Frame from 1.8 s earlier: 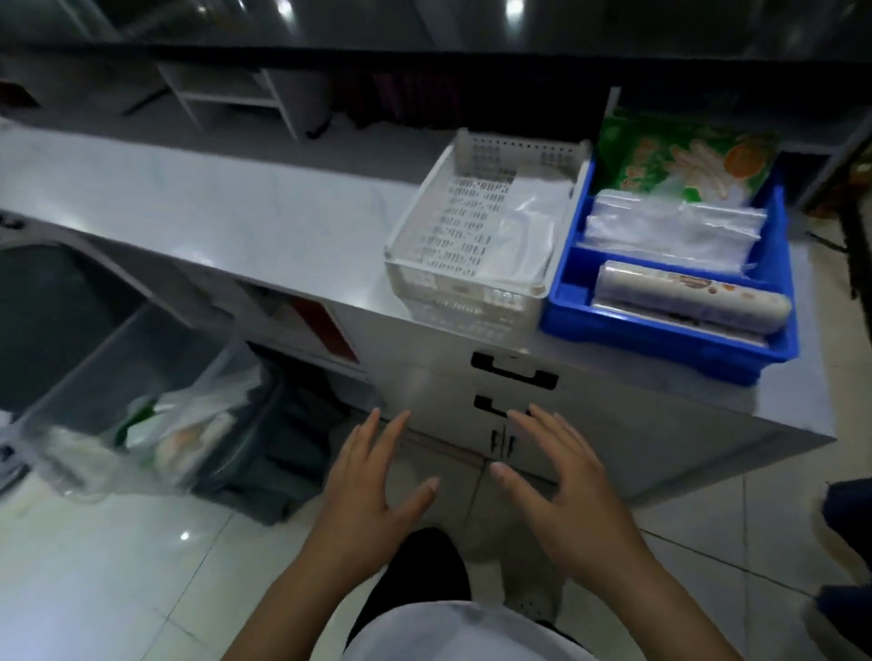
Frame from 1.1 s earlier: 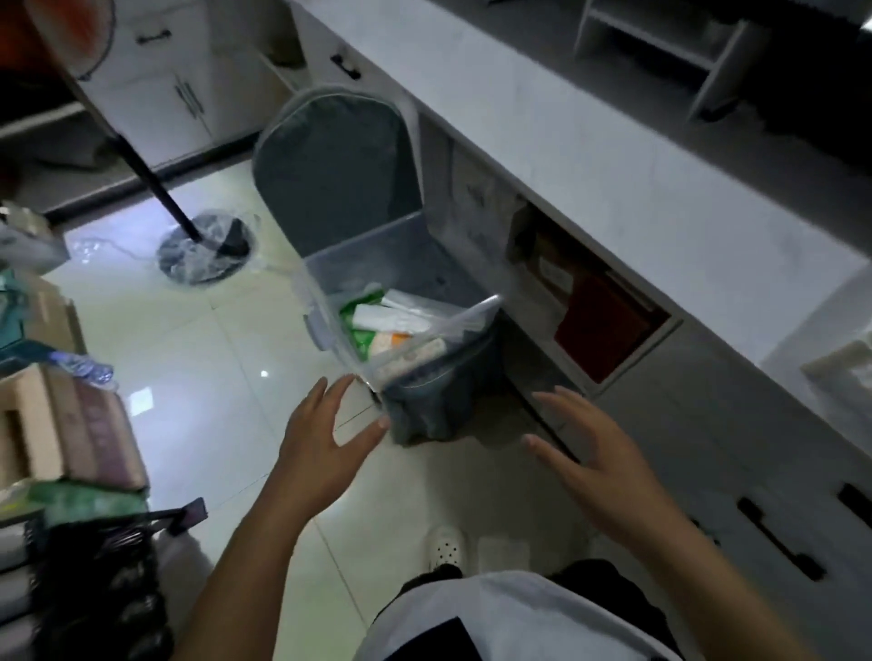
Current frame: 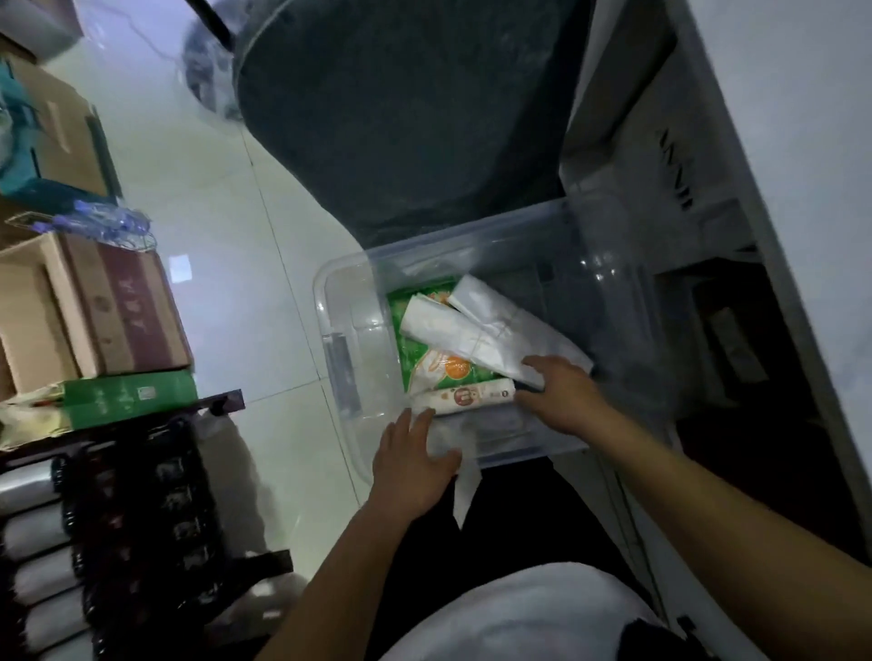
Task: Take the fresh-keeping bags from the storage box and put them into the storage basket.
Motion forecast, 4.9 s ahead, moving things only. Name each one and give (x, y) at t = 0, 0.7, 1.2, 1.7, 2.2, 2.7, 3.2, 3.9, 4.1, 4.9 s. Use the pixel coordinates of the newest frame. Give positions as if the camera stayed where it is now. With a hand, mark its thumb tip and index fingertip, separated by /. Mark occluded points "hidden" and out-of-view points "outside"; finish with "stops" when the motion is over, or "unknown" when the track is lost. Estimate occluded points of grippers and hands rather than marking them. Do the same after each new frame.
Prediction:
banded bundle of white plastic bags: (518, 323) (509, 318) (492, 319) (358, 366) (367, 383) (378, 384) (317, 395) outside outside outside
banded bundle of white plastic bags: (469, 341) (469, 341) (469, 341) (469, 341) (467, 337) (469, 332) (516, 320) outside outside outside
left hand: (463, 449)/(432, 404) (466, 441)/(464, 430) (431, 379)/(418, 346) (354, 385)/(351, 360) (366, 397)/(359, 378) (378, 398)/(367, 377) (304, 414)/(300, 379) outside/(573, 635) outside outside
right hand: (512, 394)/(525, 359) (512, 330)/(508, 309) (494, 326)/(494, 321) (406, 342)/(408, 331) (473, 357)/(480, 324) (479, 346)/(480, 333) (528, 341)/(529, 333) outside outside unknown

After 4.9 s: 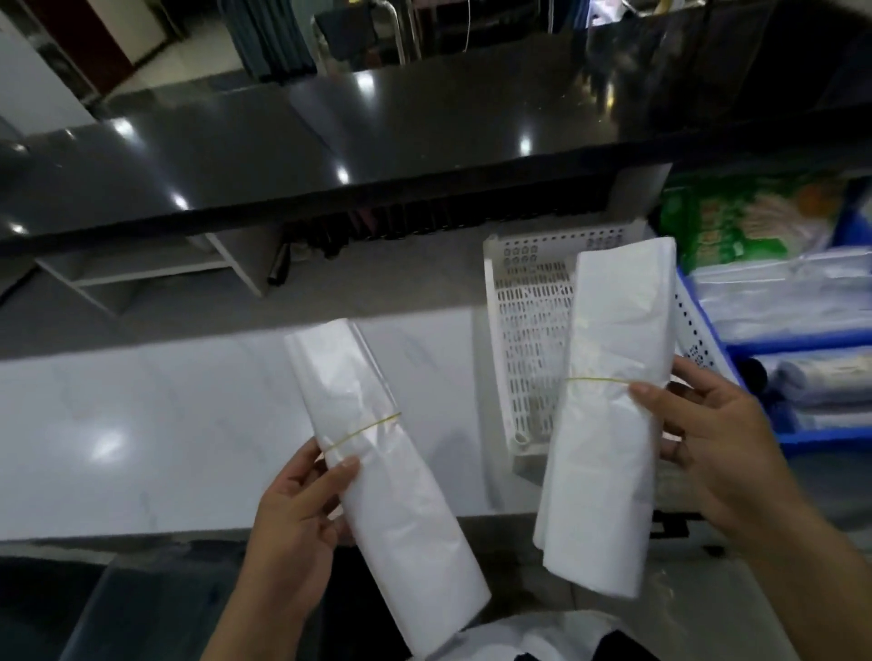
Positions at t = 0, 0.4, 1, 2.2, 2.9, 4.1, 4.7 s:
banded bundle of white plastic bags: (381, 470) (479, 357) (551, 334) hidden hidden hidden hidden
banded bundle of white plastic bags: (609, 406) (681, 408) (720, 353) (542, 343) (533, 339) stops
left hand: (356, 469)/(359, 435) (459, 337)/(460, 314) (513, 315)/(529, 288) (497, 348)/(492, 309) (494, 349)/(487, 309) (461, 577)/(411, 521) outside
right hand: (640, 394)/(628, 359) (723, 391)/(728, 367) (756, 335)/(761, 313) (542, 293)/(561, 284) (530, 344)/(531, 318) (526, 523)/(471, 459) outside

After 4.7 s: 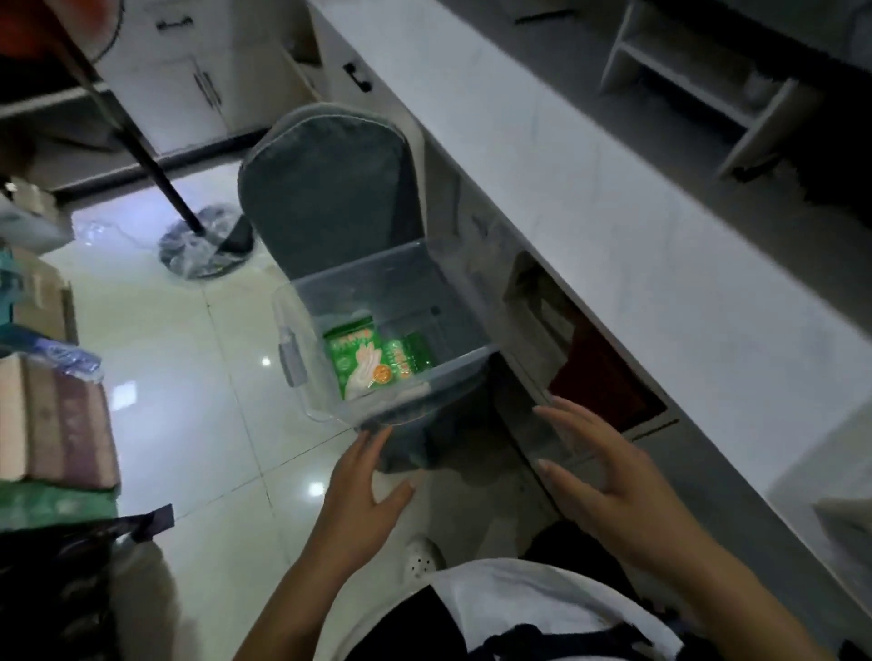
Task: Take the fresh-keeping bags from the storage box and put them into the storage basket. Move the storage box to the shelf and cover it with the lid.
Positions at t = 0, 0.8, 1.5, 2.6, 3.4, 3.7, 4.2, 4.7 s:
clear plastic storage box: (381, 341) (381, 341) (382, 331) (335, 367) outside outside outside hidden
left hand: (417, 480)/(393, 422) (331, 365)/(304, 358) (278, 364)/(269, 359) (220, 350)/(235, 333) (520, 524)/(524, 519) outside outside unknown
right hand: (542, 470)/(535, 408) (438, 336)/(443, 320) (429, 353)/(431, 357) (445, 345)/(428, 363) outside outside unknown

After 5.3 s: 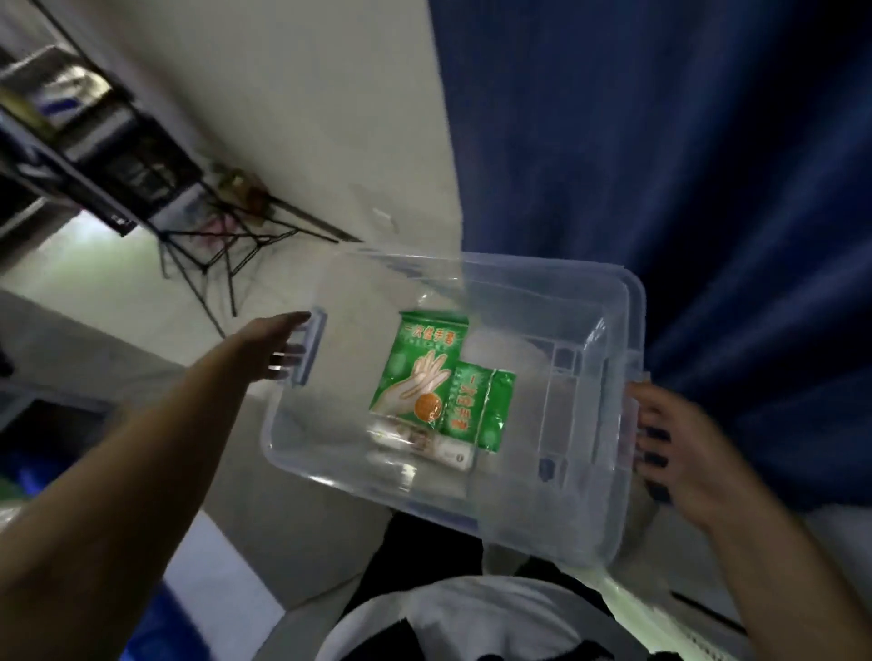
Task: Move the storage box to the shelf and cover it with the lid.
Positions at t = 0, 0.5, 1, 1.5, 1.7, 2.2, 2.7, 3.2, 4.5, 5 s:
clear plastic storage box: (456, 402) (354, 292) (237, 208) (133, 202) (76, 211) outside outside outside outside (72, 228)
left hand: (311, 319)/(313, 338) (214, 281)/(222, 295) (85, 213)/(100, 237) outside outside outside outside outside outside (30, 198)/(35, 197)
right hand: (627, 388)/(615, 385) (393, 162)/(392, 171) (225, 69)/(223, 73) (102, 82)/(102, 87) (45, 96)/(43, 101) outside outside outside outside (60, 224)/(71, 223)

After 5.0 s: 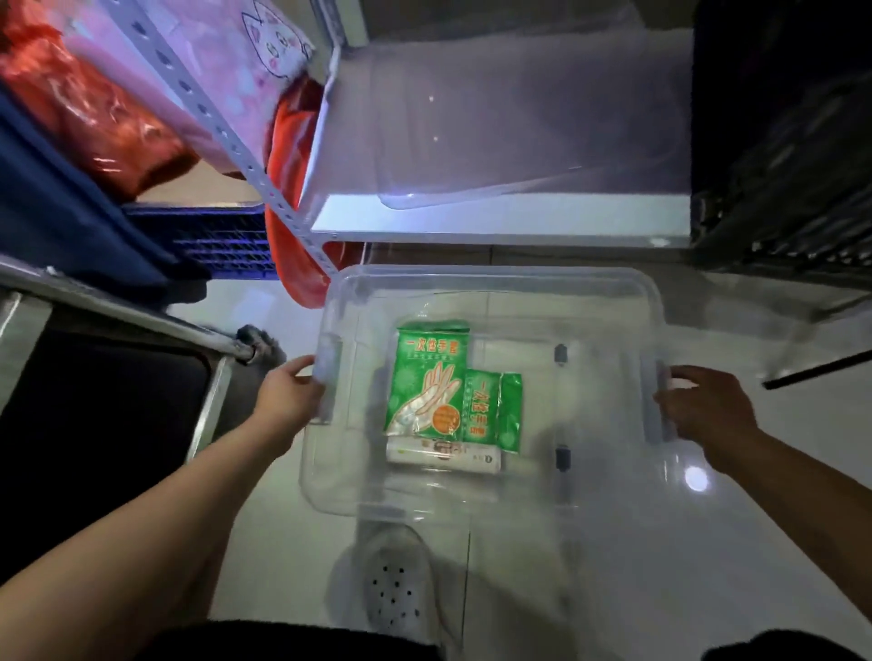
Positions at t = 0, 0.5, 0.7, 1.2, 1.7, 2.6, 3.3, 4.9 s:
clear plastic box lid: (511, 116) (511, 116) (511, 116) (491, 177) (499, 104) (475, 381) (476, 391) hidden
left hand: (324, 380)/(325, 367) (378, 282)/(377, 226) (412, 247)/(401, 190) (355, 241)/(354, 227) (132, 56)/outside (330, 341)/(332, 299) (340, 387)/(342, 358) unknown
right hand: (652, 401)/(657, 377) (630, 384)/(633, 364) (625, 382)/(632, 364) (632, 370)/(646, 345) (712, 204)/(780, 146) (614, 366)/(638, 349) (622, 399)/(639, 374) unknown

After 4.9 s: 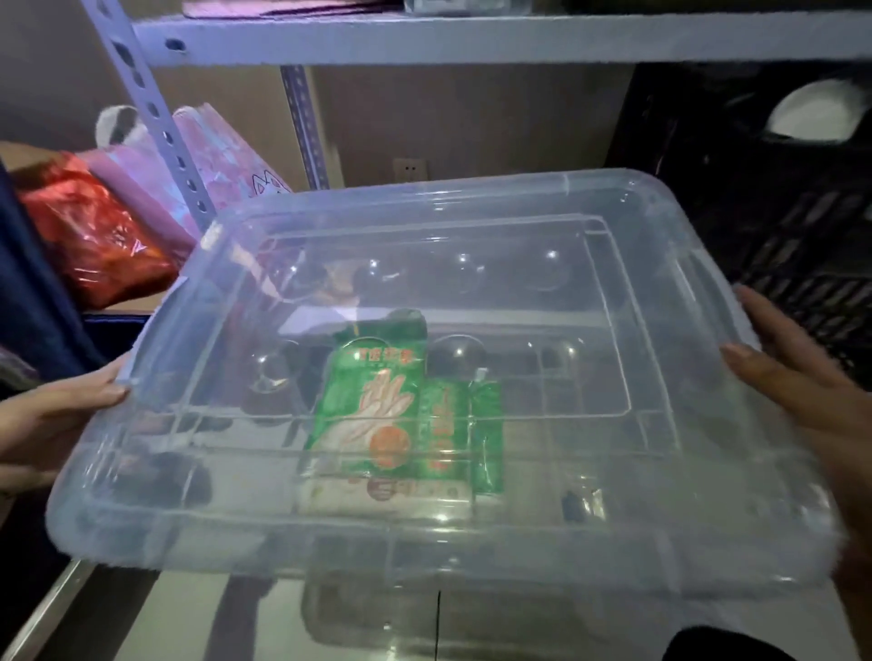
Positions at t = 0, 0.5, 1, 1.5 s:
clear plastic box lid: hidden hidden (438, 205) (430, 184)

